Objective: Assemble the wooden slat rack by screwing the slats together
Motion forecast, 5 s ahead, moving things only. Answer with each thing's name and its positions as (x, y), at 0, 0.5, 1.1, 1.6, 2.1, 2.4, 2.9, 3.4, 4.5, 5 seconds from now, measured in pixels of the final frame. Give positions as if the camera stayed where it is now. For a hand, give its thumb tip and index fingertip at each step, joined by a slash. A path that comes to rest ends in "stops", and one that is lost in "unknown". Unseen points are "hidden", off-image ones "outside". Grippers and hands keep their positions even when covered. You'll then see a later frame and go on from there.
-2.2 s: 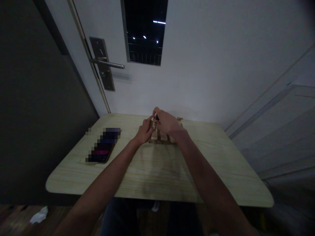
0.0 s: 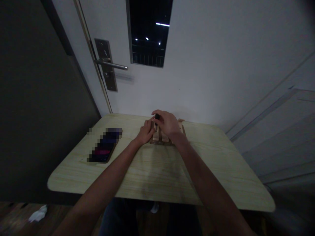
right hand: (155, 119)/(151, 114) (156, 119)/(151, 115) (156, 118)/(152, 114) (157, 116)/(150, 113) (154, 116)/(159, 116) (159, 116)/(155, 115) (156, 116)/(158, 115) (162, 121)/(156, 121) (160, 124)/(155, 121) (158, 122)/(154, 115)

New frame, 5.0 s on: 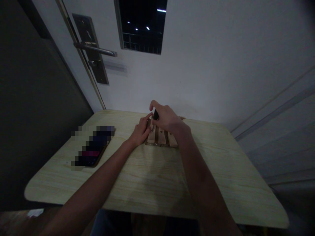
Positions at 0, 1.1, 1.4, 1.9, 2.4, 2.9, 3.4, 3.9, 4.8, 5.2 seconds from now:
right hand: (154, 120)/(149, 112) (150, 121)/(152, 118) (153, 121)/(150, 114) (151, 120)/(153, 117) (155, 122)/(152, 117) (157, 122)/(154, 118) (155, 122)/(155, 117) (153, 123)/(154, 117) (152, 120)/(151, 114) (153, 118)/(150, 111)

